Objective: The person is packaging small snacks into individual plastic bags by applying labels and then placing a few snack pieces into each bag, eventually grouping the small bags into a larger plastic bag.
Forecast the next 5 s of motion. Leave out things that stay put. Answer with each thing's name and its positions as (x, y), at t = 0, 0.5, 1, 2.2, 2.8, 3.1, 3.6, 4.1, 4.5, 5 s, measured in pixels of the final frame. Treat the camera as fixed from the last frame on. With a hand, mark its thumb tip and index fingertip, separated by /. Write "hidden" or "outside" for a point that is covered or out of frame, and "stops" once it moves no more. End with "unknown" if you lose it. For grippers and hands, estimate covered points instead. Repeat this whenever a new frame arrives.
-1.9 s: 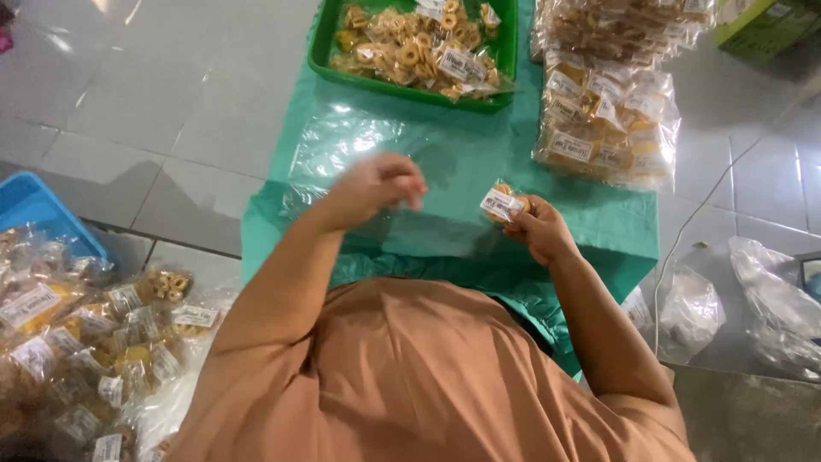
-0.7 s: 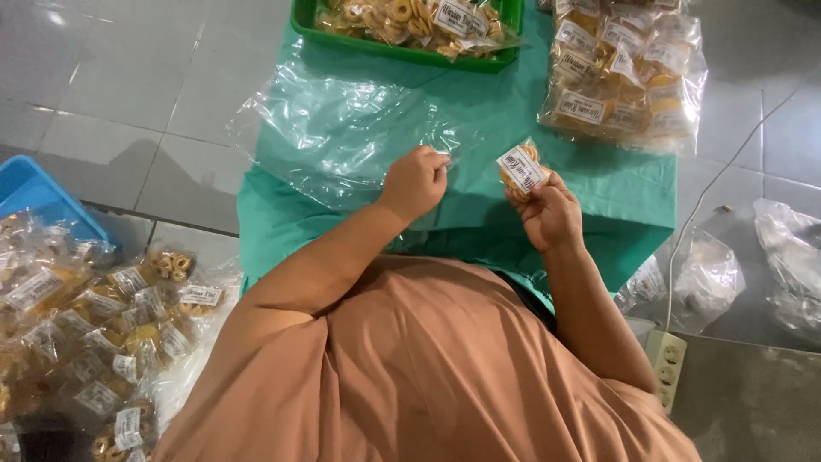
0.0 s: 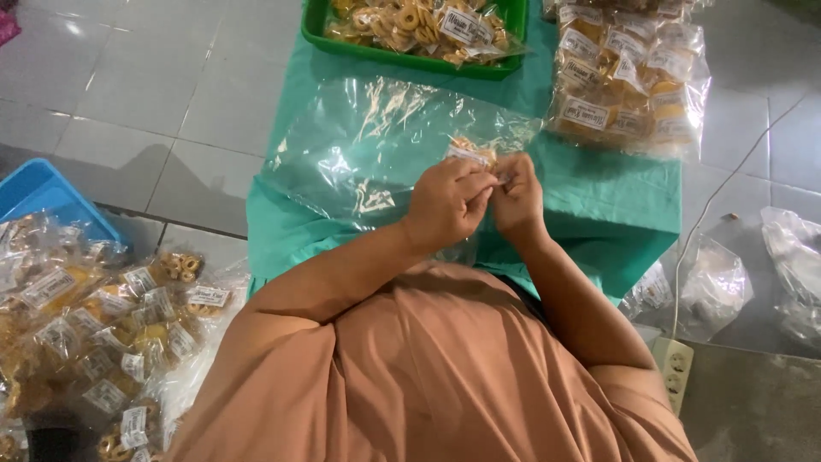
large clear plastic bag: (391, 151) (415, 172) (436, 158) (445, 177) (441, 175) (443, 175) (449, 167) (441, 155) (436, 161) (430, 156)
folded labeled snack packet: (471, 155) (445, 173) (429, 132) (420, 124) (409, 103) (404, 98) (402, 96) (368, 89) stops
left hand: (492, 189)/(496, 180) (536, 204)/(538, 193) (546, 225)/(545, 222) (420, 173)/(408, 133) (420, 177)/(410, 139) (420, 175)/(408, 143) (413, 157)/(403, 132) (389, 147)/(376, 123) (428, 167)/(418, 130) (428, 163)/(415, 125)
right hand: (489, 173)/(499, 170) (475, 185)/(472, 166) (447, 154)/(440, 137) (436, 171)/(428, 146) (427, 171)/(416, 138) (425, 161)/(411, 128) (429, 166)/(418, 134) (506, 186)/(508, 159) (558, 161)/(556, 139) (499, 57)/(498, 50)

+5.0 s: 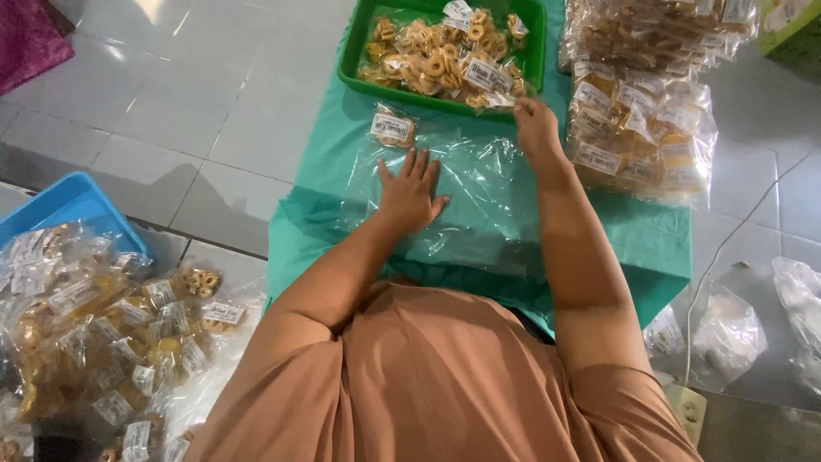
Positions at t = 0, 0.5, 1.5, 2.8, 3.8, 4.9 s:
long labeled pouch of ring snacks: (498, 101) (508, 93) (482, 175) (451, 143) (443, 140) (458, 154)
left hand: (448, 199)/(437, 163) (445, 186)/(434, 152) (463, 198)/(463, 182) (440, 158)/(444, 153) (436, 156)/(441, 150) (442, 165)/(448, 157)
right hand: (518, 106)/(518, 99) (534, 108)/(525, 86) (527, 161)/(540, 128) (503, 101)/(500, 102) (485, 115)/(484, 104) (496, 135)/(497, 116)

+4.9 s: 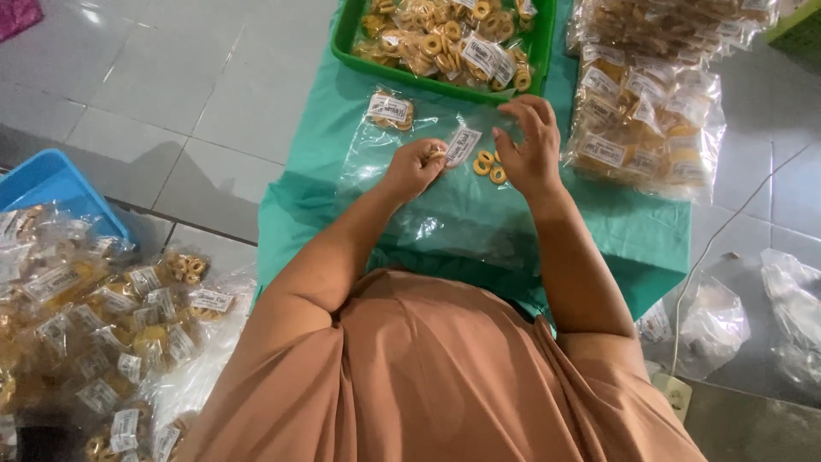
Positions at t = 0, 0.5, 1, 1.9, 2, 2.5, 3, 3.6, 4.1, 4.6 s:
long labeled pouch of ring snacks: (458, 148) (456, 154) (466, 171) (456, 176) (457, 174) (452, 176) (453, 174) (456, 177) (436, 162) (440, 172)
left hand: (440, 158)/(446, 150) (445, 159)/(447, 142) (437, 149)/(437, 149) (436, 149)/(440, 137) (432, 146)/(438, 135) (428, 143)/(435, 139) (431, 143)/(444, 142) (426, 146)/(445, 147) (412, 147)/(424, 147) (419, 156)/(430, 159)
right hand: (499, 129)/(500, 109) (510, 155)/(510, 150) (529, 171)/(510, 171) (511, 223)/(487, 190) (512, 222)/(488, 190) (505, 230)/(482, 196) (498, 231)/(482, 191) (505, 192)/(492, 179) (516, 177)/(514, 166) (513, 177)/(520, 167)

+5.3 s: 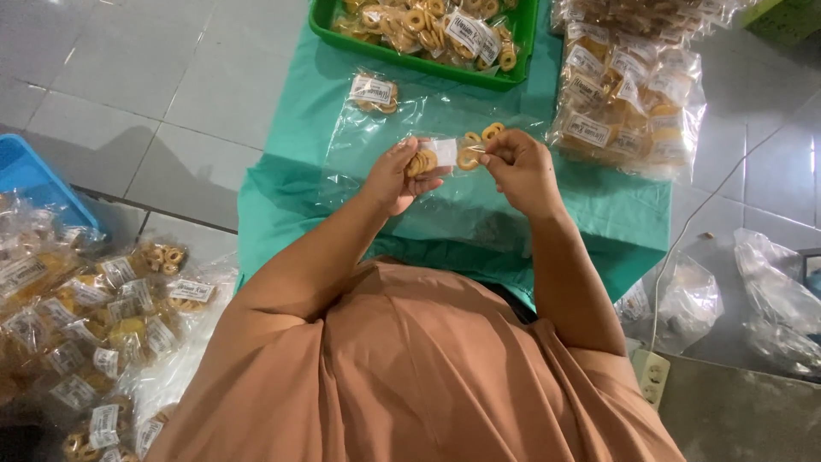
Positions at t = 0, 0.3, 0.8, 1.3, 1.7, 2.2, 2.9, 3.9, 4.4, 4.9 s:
long labeled pouch of ring snacks: (436, 155) (435, 156) (418, 145) (415, 145) (428, 151) (432, 153) (449, 131) (421, 140) (440, 147) (444, 151)
ring-shaped snack: (468, 159) (444, 161) (421, 148) hidden hidden hidden hidden hidden hidden hidden
ring-shaped snack: (471, 141) (471, 141) (470, 144) (501, 125) (472, 149) (450, 147) hidden hidden hidden hidden
ring-shaped snack: (493, 132) (493, 132) (493, 132) (493, 132) (493, 132) (493, 132) (493, 132) (497, 130) (469, 134) hidden
left hand: (412, 137)/(428, 141) (408, 137)/(426, 141) (394, 128)/(415, 139) (393, 130)/(404, 135) (406, 134)/(416, 138) (404, 134)/(420, 136) (403, 135)/(420, 129) (400, 137)/(410, 135) (417, 144)/(426, 140) (413, 146)/(442, 142)
right hand: (488, 159)/(486, 151) (498, 162)/(479, 146) (468, 151)/(474, 144) (512, 128)/(511, 113) (487, 147)/(485, 136) (488, 157)/(471, 149) (514, 138)/(501, 125) (497, 133)/(502, 123) (478, 145)/(487, 138) (473, 148)/(455, 141)

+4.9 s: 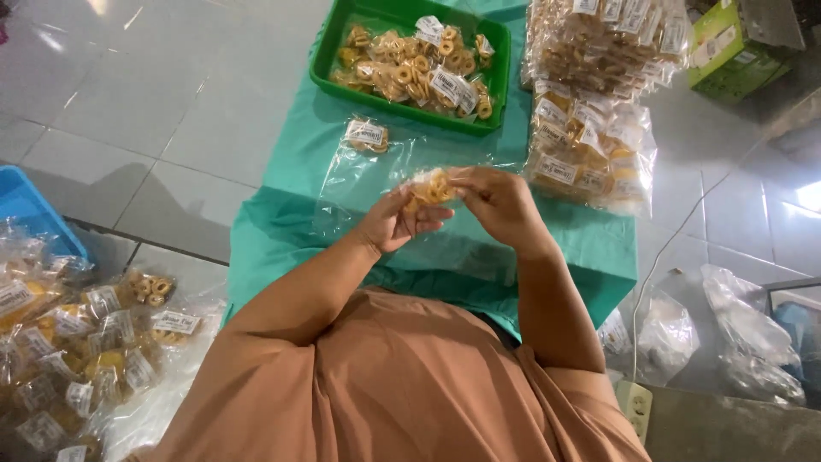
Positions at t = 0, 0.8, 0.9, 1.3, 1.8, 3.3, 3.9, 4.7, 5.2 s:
long labeled pouch of ring snacks: (434, 187) (444, 202) (445, 205) (451, 203) (451, 210) (447, 209) (450, 203) (455, 209) (447, 201)
left hand: (405, 183)/(431, 180) (439, 210)/(441, 193) (441, 213)/(442, 195) (443, 217)/(445, 197) (446, 223)/(448, 199) (448, 217)/(445, 196) (453, 213)/(450, 185) (454, 211)/(460, 183) (452, 221)/(452, 190)
right hand: (460, 184)/(445, 178) (475, 205)/(465, 186) (477, 212)/(463, 196) (497, 204)/(483, 189) (485, 218)/(474, 197) (488, 233)/(491, 169) (471, 203)/(471, 190) (466, 211)/(472, 204) (546, 200)/(554, 180)

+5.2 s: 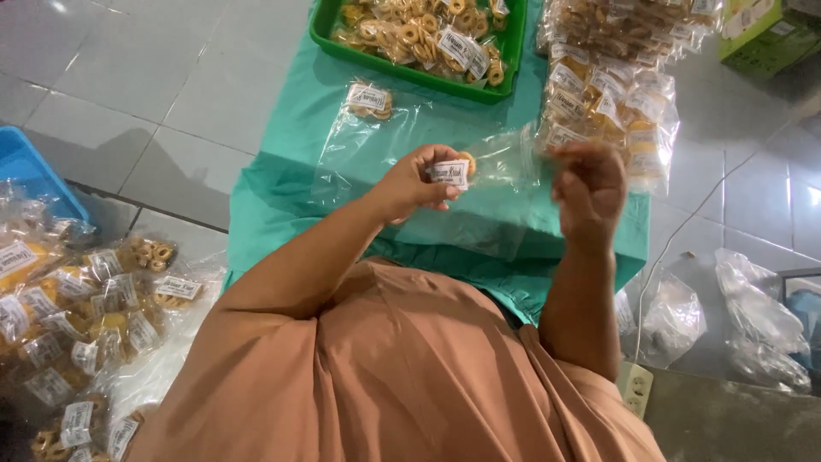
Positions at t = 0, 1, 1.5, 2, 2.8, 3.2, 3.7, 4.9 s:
long labeled pouch of ring snacks: (453, 171) (456, 180) (455, 168) (454, 167) (463, 178) (487, 193) (467, 203) (465, 217)
left hand: (457, 192)/(458, 159) (461, 197)/(456, 151) (454, 181)/(430, 123) (452, 170)/(441, 132) (456, 178)/(457, 148) (464, 182)/(472, 156) (463, 174)/(473, 165) (462, 180)/(469, 180)
right hand: (558, 170)/(567, 149) (504, 214)/(476, 187) (501, 219)/(468, 191) (504, 213)/(475, 182) (528, 181)/(530, 148) (502, 175)/(496, 171) (491, 180)/(486, 171) (481, 197)/(484, 190)

